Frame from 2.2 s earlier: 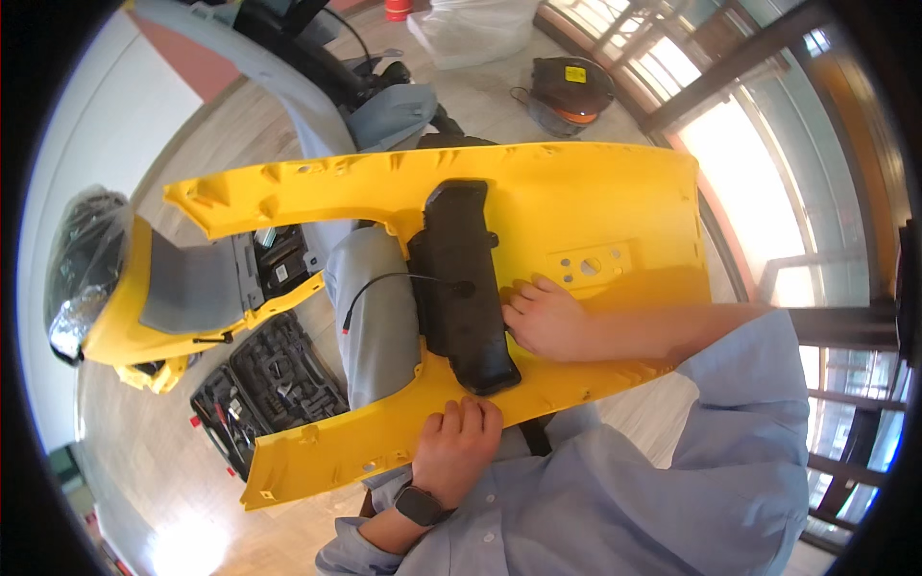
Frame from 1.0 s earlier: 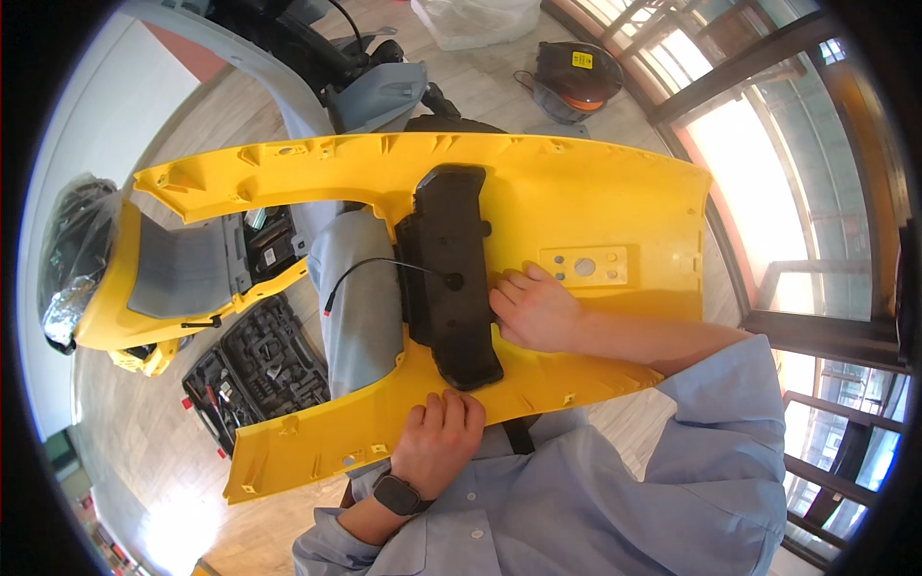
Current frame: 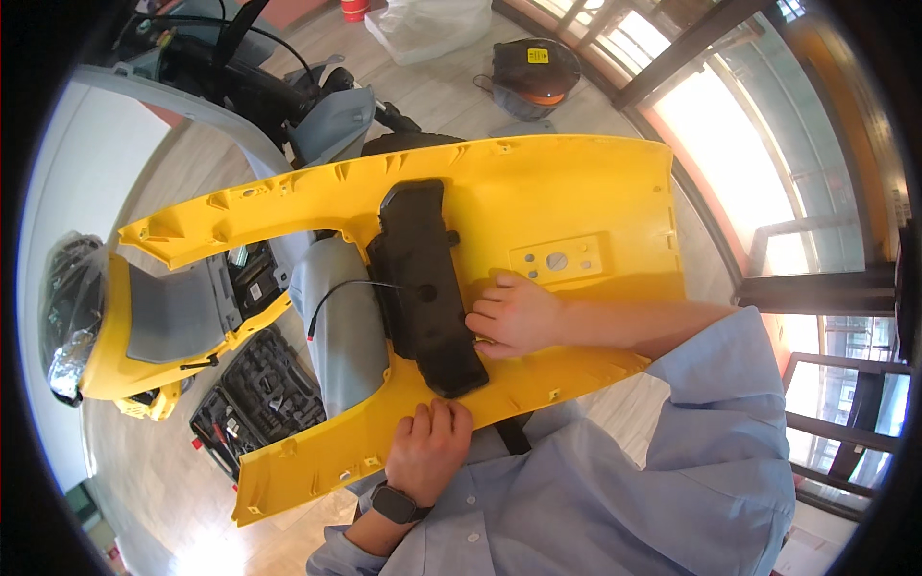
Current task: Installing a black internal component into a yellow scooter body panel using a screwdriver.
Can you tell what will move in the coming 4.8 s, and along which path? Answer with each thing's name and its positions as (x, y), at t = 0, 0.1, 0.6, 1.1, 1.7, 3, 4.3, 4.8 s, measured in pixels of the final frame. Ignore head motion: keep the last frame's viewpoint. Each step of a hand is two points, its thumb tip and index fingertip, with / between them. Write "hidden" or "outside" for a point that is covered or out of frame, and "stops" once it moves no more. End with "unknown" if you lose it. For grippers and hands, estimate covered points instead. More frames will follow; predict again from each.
yellow scooter body panel: (493, 251) (493, 251) (487, 249) (491, 245) (488, 252) (467, 260) (460, 270) (472, 274)
black plastic component with cable: (425, 289) (425, 290) (424, 291) (432, 290) (419, 291) (409, 294) (391, 299) (398, 309)
small screw: (477, 340) hidden hidden hidden hidden (473, 280) (579, 267) (590, 282)
left hand: (448, 423)/(449, 407) (447, 423)/(447, 407) (450, 424)/(448, 408) (454, 424)/(453, 406) (438, 468)/(436, 444) (444, 315)/(436, 307) (432, 329)/(442, 320) (456, 348)/(463, 337)
right hand: (483, 346)/(485, 327) (480, 342)/(482, 326) (477, 333)/(488, 325) (492, 323)/(495, 317) (485, 330)/(479, 322) (479, 275)/(484, 269) (600, 274)/(605, 280) (603, 283)/(615, 288)

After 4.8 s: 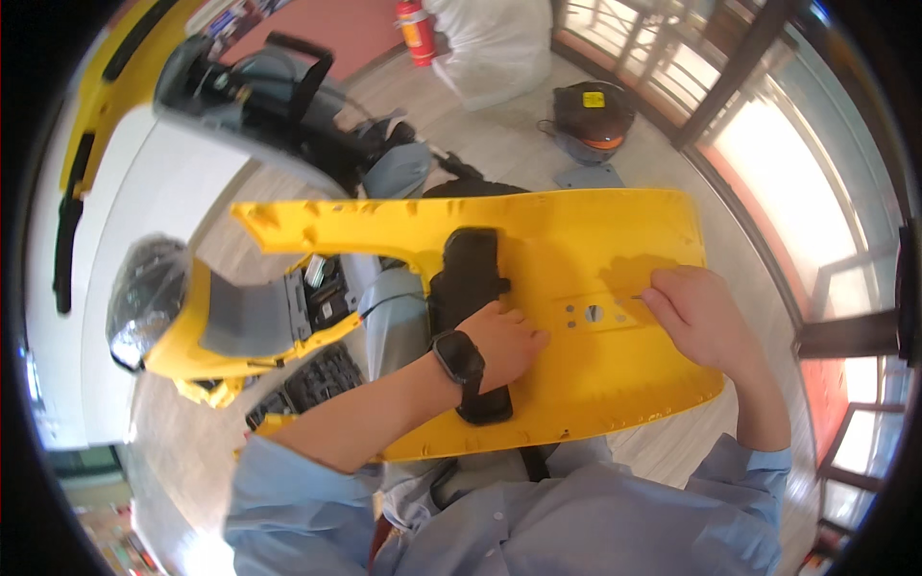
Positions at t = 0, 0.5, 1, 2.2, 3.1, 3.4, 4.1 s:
yellow scooter body panel: (536, 291) (523, 281) (525, 287) (499, 299) (490, 306) (485, 310) (514, 300)
black plastic component with cable: (468, 317) (471, 321) (488, 315) (500, 314) (498, 315) (495, 317) (482, 332)
left hand: (516, 356)/(525, 347) (481, 555)/(485, 545) (489, 447)/(482, 421) (431, 471)/(389, 415) (457, 477)/(399, 419) (440, 488)/(438, 433) (409, 416)/(419, 413)
right hand: (647, 297)/(662, 304) (491, 366)/(483, 362) (483, 376)/(484, 371) (494, 375)/(493, 371) (497, 375)/(494, 372) (501, 379)/(494, 376) (493, 382)/(493, 373)

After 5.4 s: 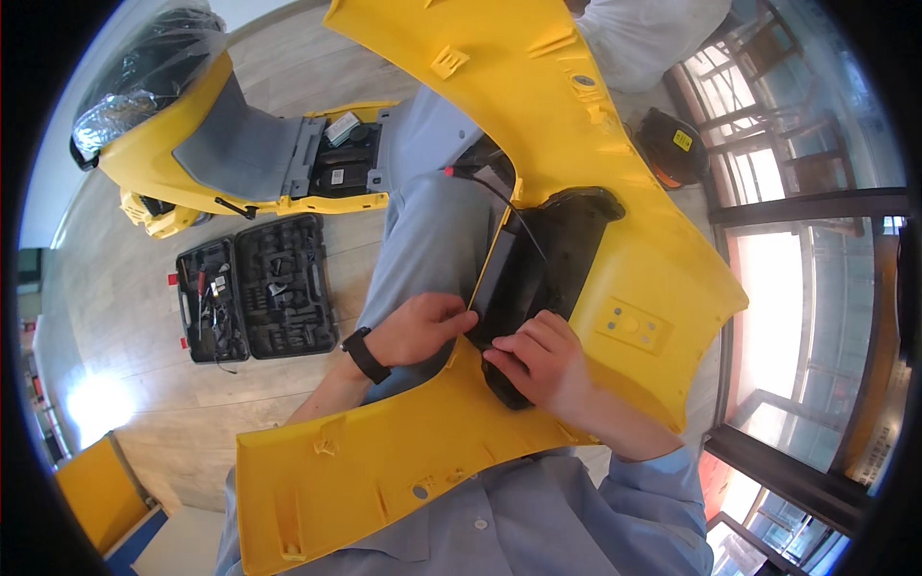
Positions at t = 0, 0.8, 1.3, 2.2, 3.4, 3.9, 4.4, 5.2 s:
yellow scooter body panel: (605, 288) (612, 288) (604, 283) (611, 270) (503, 338) (508, 345) (487, 315) (484, 312)
black plastic component with cable: (540, 285) (545, 287) (540, 283) (544, 267) (436, 321) (431, 336) (424, 325) (423, 321)
left hand: (472, 319)/(457, 327) (473, 331)/(456, 330) (472, 330)/(452, 327) (508, 326)/(490, 319) (398, 386)/(384, 378) (398, 399)/(383, 393) (376, 388)/(356, 389) (379, 383)/(361, 384)
right hand: (492, 358)/(503, 350) (491, 361)/(502, 354) (492, 359)/(505, 354) (520, 335)/(533, 327) (422, 417)/(418, 410) (436, 441)/(446, 433) (503, 523)/(508, 515) (506, 525)/(515, 508)

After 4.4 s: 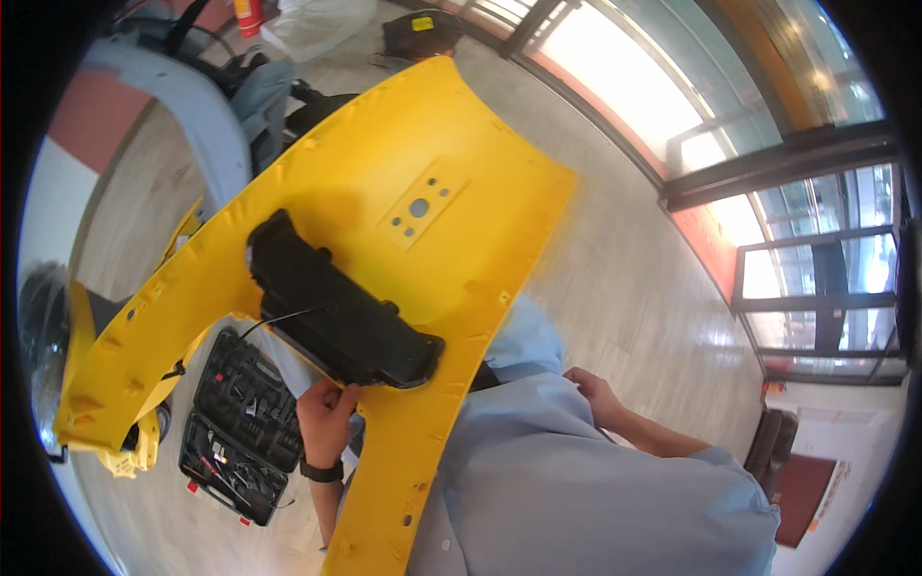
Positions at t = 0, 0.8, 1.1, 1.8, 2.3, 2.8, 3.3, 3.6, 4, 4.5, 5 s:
yellow scooter body panel: (372, 259) (370, 260) (371, 257) (409, 274) (367, 278) (387, 258) (394, 273) (395, 267) (394, 267) (394, 256) (403, 265)
black plastic component with cable: (339, 310) (337, 309) (340, 305) (356, 313) (334, 341) (356, 316) (357, 320) (357, 316) (361, 313) stops
left hand: (353, 386)/(343, 402) (352, 381)/(343, 395) (358, 379)/(349, 392) (359, 395)/(350, 409) (360, 411)/(357, 427) (373, 395)/(365, 402) (384, 394)/(377, 402) (378, 393)/(371, 400) (379, 389)/(372, 396) stops
right hand: (561, 395)/(559, 387) (564, 395)/(556, 376) (569, 387)/(562, 372) (535, 377)/(527, 369) (574, 320)/(576, 310) (436, 362)/(446, 342) (564, 405)/(554, 397) (540, 386)/(535, 375) (527, 381)/(499, 371) (550, 365)/(540, 357) (536, 378)/(506, 378)

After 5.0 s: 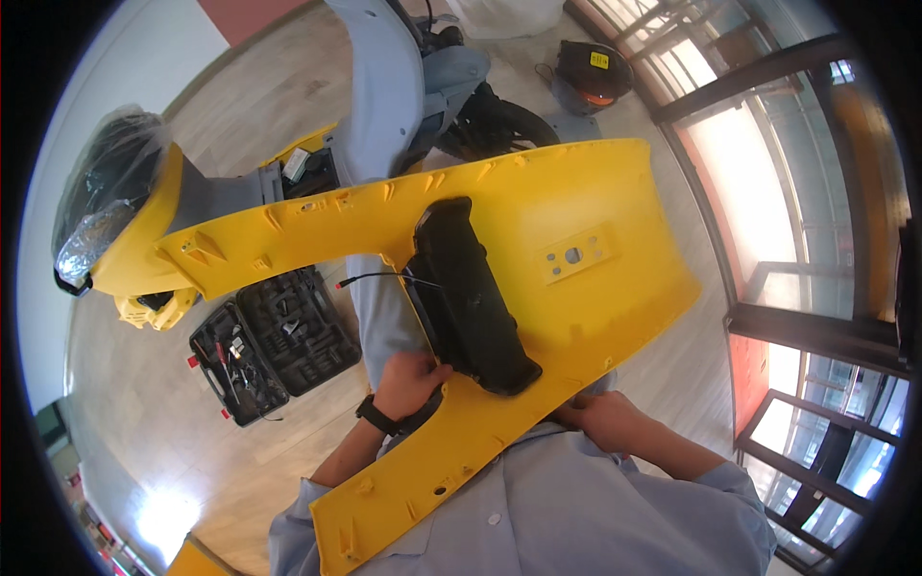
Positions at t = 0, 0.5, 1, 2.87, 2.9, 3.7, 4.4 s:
yellow scooter body panel: (519, 281) (521, 266) (524, 255) (514, 264) stops
black plastic component with cable: (467, 302) (469, 290) (470, 281) (471, 287) (471, 287) (463, 277) (457, 269)
left hand: (450, 370)/(432, 374) (452, 358)/(434, 362) (459, 346)/(446, 348) (462, 368)/(456, 368) (462, 367)/(456, 366) (459, 358)/(454, 357) (450, 340)/(448, 341)
right hand: (578, 427)/(554, 415) (594, 445)/(588, 436) (494, 353)/(512, 339) (503, 374)/(489, 367) (503, 372)/(489, 365) (484, 357)/(482, 358) (478, 352)/(474, 347)

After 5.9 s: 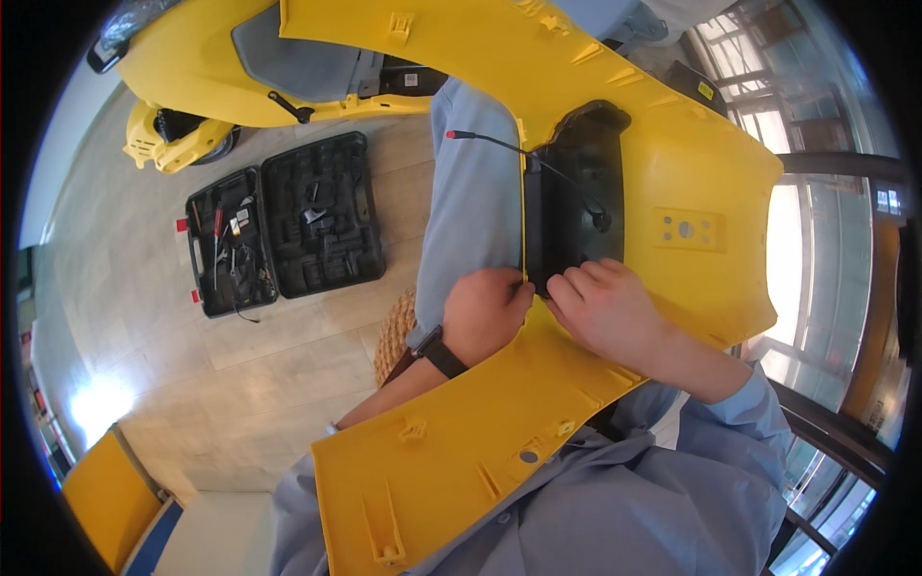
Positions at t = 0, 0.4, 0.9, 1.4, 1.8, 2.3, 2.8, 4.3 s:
yellow scooter body panel: (640, 223) (639, 223) (639, 224) (639, 223) (641, 222) (640, 224) (639, 224) (610, 226)
black plastic component with cable: (576, 209) (574, 211) (575, 209) (575, 209) (575, 208) (574, 212) (574, 212) (549, 226)
left hand: (527, 286)/(518, 288) (527, 285)/(515, 290) (529, 285)/(515, 290) (527, 284)/(515, 290) (527, 284)/(515, 290) (527, 284)/(515, 288) (527, 284)/(516, 289) (520, 314)/(512, 313)
right hand: (566, 305)/(567, 300) (568, 310)/(567, 302) (571, 306)/(572, 301) (569, 310)/(566, 299) (560, 308)/(566, 302) (565, 305)/(575, 300) (563, 310)/(570, 298) (637, 270)/(643, 266)

